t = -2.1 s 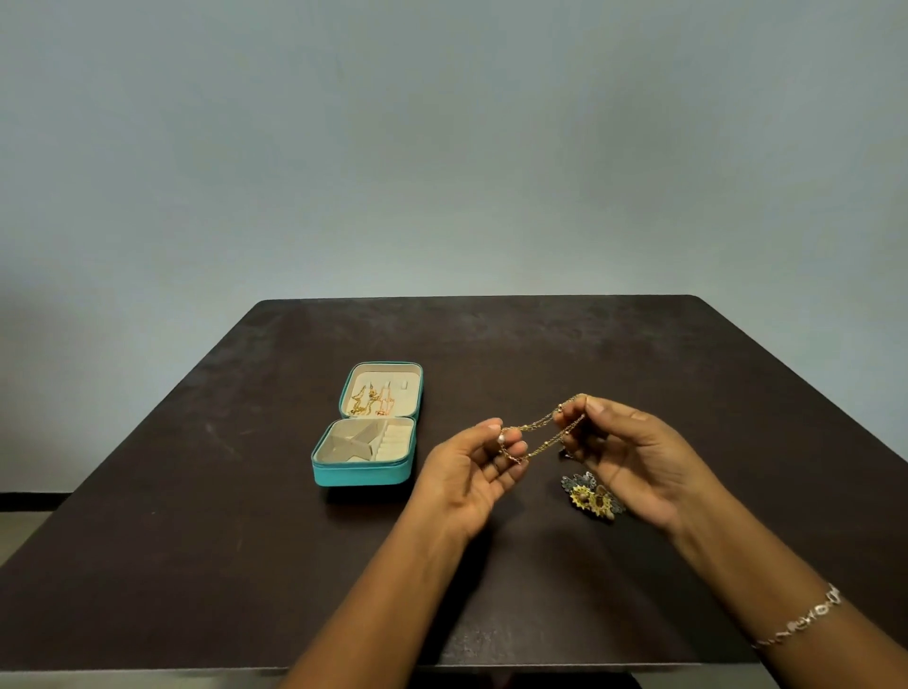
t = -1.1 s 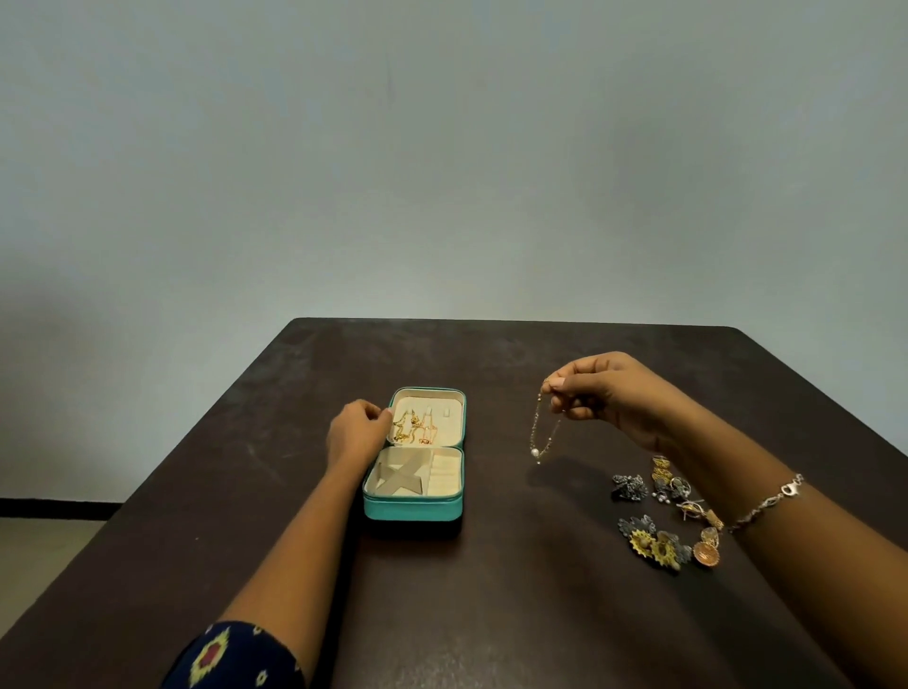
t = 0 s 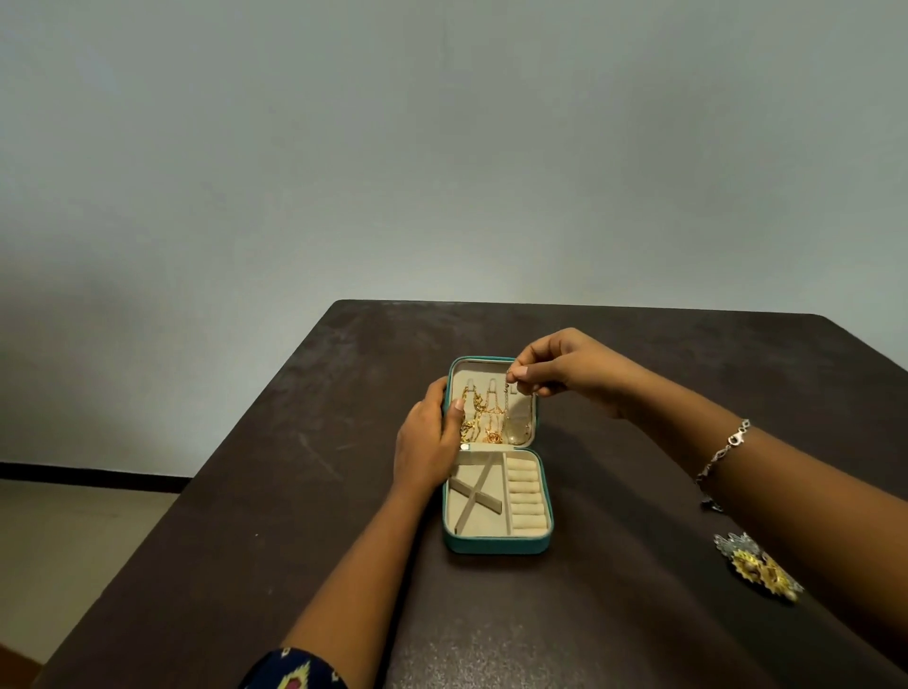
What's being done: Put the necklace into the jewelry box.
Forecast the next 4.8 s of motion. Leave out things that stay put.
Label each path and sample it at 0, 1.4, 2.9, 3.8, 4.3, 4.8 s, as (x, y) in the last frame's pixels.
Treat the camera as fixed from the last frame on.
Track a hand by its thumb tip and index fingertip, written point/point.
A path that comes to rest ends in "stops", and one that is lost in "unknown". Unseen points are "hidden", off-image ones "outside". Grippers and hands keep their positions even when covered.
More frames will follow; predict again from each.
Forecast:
teal jewelry box: (495, 457) (497, 457) (496, 458) (509, 465) (603, 487) (619, 503)
thin gold chain necklace: (512, 411) (514, 414) (615, 449) stops
left hand: (460, 397)/(454, 375) (461, 398)/(459, 375) (457, 402)/(449, 374) (452, 425)/(484, 444) (545, 452)/(575, 464) (609, 516)/(572, 466)
right hand: (511, 371)/(506, 379) (515, 386)/(514, 359) (512, 524)/(525, 425) (542, 555)/(529, 441) (654, 595)/(627, 461) (679, 614)/(654, 471)

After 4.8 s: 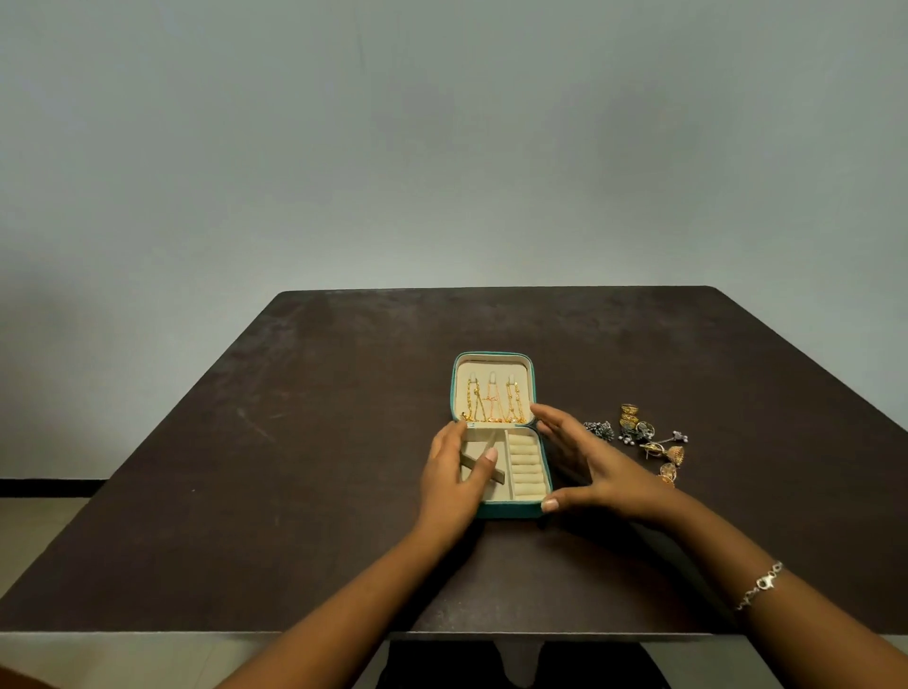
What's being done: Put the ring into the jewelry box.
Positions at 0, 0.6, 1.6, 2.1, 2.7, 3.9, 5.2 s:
gold ring: (629, 409) (629, 409) (629, 409) (631, 401) (637, 422) (522, 428) (521, 440)
left hand: (491, 445)/(468, 412) (518, 462)/(497, 409) (603, 417)/(609, 398) (608, 420)/(617, 388) (623, 422)/(638, 418) (495, 469)/(491, 447) (498, 467)/(494, 445)
right hand: (538, 512)/(527, 407) (695, 474)/(682, 452) (647, 404)/(637, 399) (634, 402)/(630, 401) (639, 432)/(636, 424) (519, 423)/(515, 416) (586, 408)/(555, 403)

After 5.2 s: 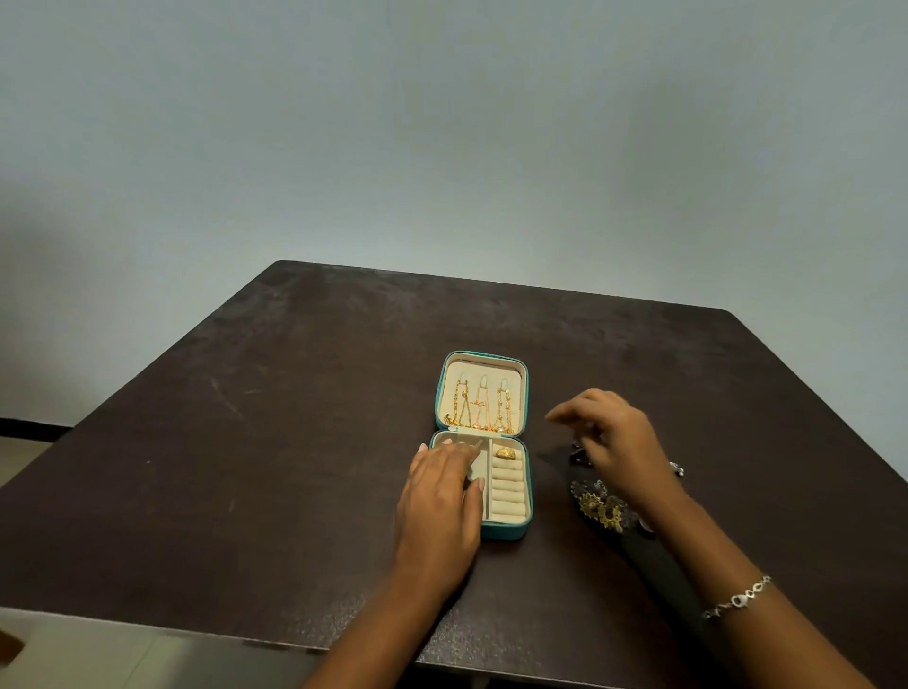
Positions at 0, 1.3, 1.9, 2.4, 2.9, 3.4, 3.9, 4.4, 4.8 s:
gold ring: hidden (534, 472) (489, 478) (516, 454) (507, 464) stops
left hand: (475, 480)/(475, 455) (498, 484)/(495, 457) (475, 479)/(481, 473) (462, 474)/(472, 456) (460, 481)/(472, 461) (462, 483)/(470, 460) (467, 471)/(477, 454) (622, 476)/(632, 450) (617, 424)/(629, 428)
right hand: (579, 427)/(547, 418) (532, 463)/(528, 461) (492, 481)/(485, 470) (517, 452)/(511, 442) (506, 463)/(501, 455) (537, 474)/(511, 468) (599, 476)/(587, 470) (669, 464)/(656, 455) (669, 468)/(653, 457)

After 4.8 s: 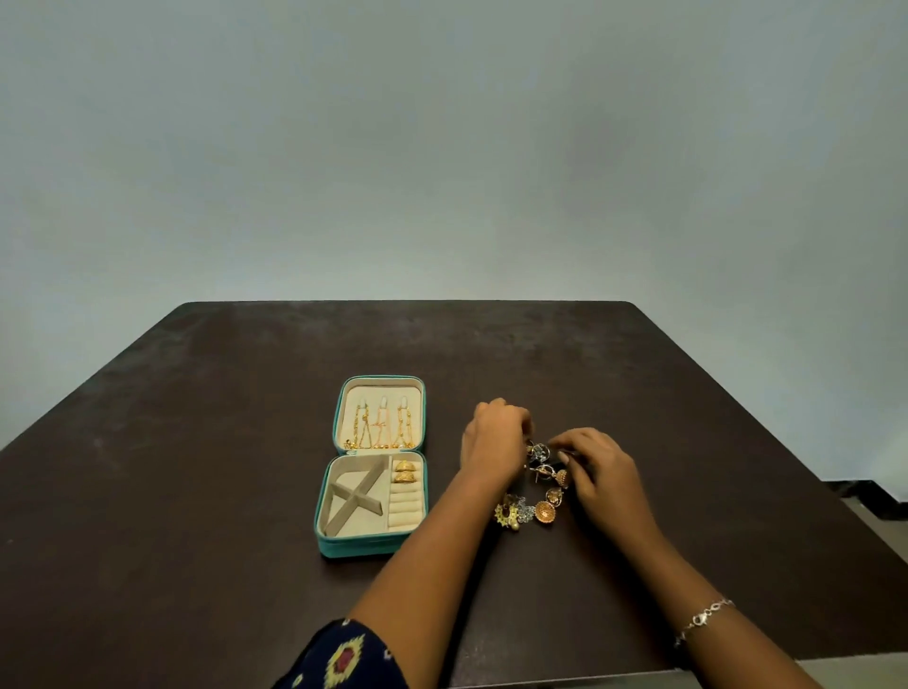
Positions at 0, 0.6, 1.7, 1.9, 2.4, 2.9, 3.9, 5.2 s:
gold ring: hidden (524, 442) (521, 450) (478, 464) (410, 487) (411, 488) (409, 491) (399, 492)
left hand: (515, 422)/(528, 424) (512, 431)/(520, 436) (429, 445)/(434, 448) (364, 469)/(369, 465) (370, 502)/(386, 491) (373, 500)/(388, 489) (364, 506)/(386, 492) (539, 431)/(536, 432)
right hand: (564, 457)/(549, 449) (565, 455)/(549, 448) (529, 455)/(520, 452) (482, 465)/(474, 461) (411, 487)/(409, 481) (423, 514)/(410, 491) (440, 486)/(417, 480) (551, 449)/(546, 439)

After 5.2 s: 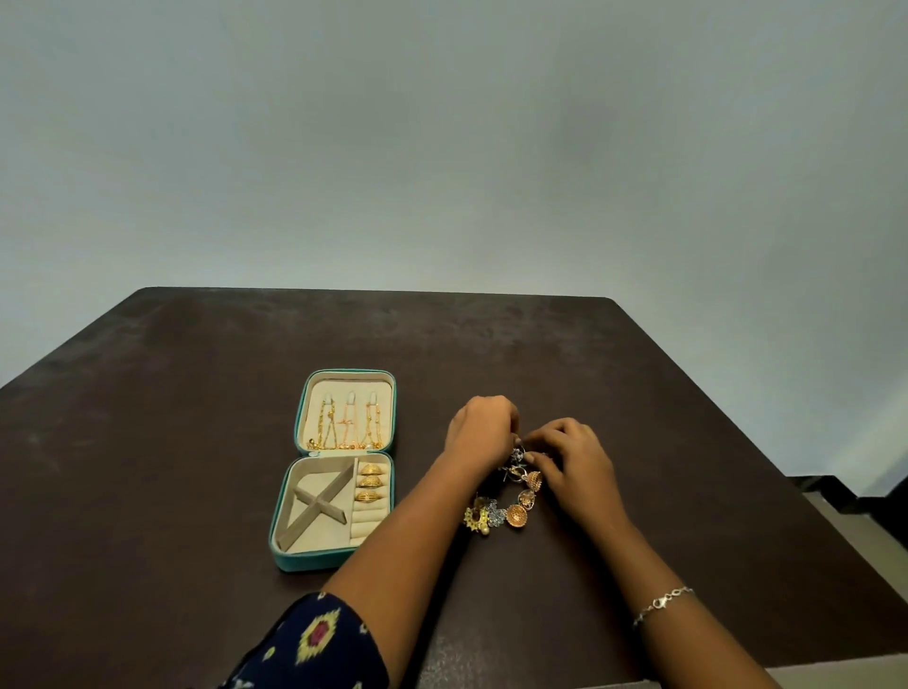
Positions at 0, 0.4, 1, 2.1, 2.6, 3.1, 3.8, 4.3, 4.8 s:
left hand: (515, 430)/(512, 431) (512, 429)/(516, 435) (522, 430)/(532, 426) (522, 415)/(537, 408) (525, 425)/(538, 423) (526, 427)/(535, 424) (526, 418)/(537, 416) (526, 424)/(538, 423) (522, 425)/(532, 424)
right hand: (527, 450)/(522, 439) (522, 452)/(523, 442) (529, 444)/(527, 436) (523, 451)/(521, 440) (533, 445)/(530, 438) (536, 447)/(535, 423) (528, 454)/(529, 430) (533, 447)/(529, 435) (537, 446)/(542, 411)

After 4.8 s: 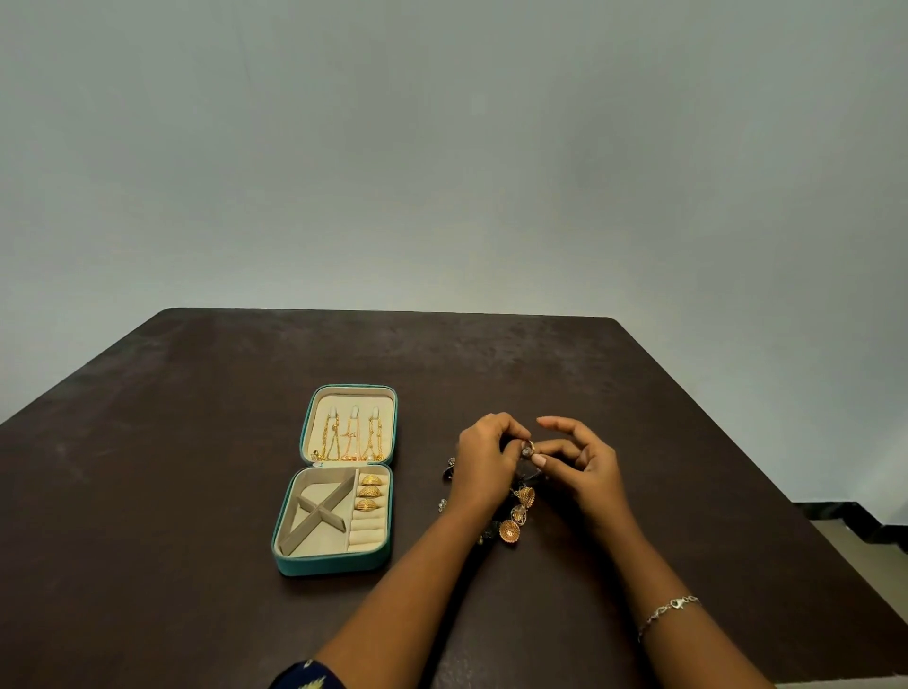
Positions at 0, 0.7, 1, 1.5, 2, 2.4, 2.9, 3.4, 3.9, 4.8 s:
gold ring: (528, 449) (532, 447) (529, 445) (515, 448) (429, 484) (374, 508) (362, 509) stops
left hand: (517, 438)/(526, 438) (520, 440)/(531, 436) (514, 442)/(530, 435) (501, 442)/(515, 428) (335, 485)/(351, 478) (328, 525)/(343, 511) (319, 522)/(352, 507) (322, 526)/(353, 512) (323, 521)/(354, 501) (327, 523)/(357, 502)
right hand: (531, 459)/(536, 425) (531, 456)/(534, 423) (528, 456)/(526, 433) (519, 454)/(514, 448) (433, 488)/(430, 481) (377, 510)/(377, 503) (370, 521)/(372, 509) (398, 517)/(378, 509) (397, 546)/(370, 493) (384, 495)/(371, 484)

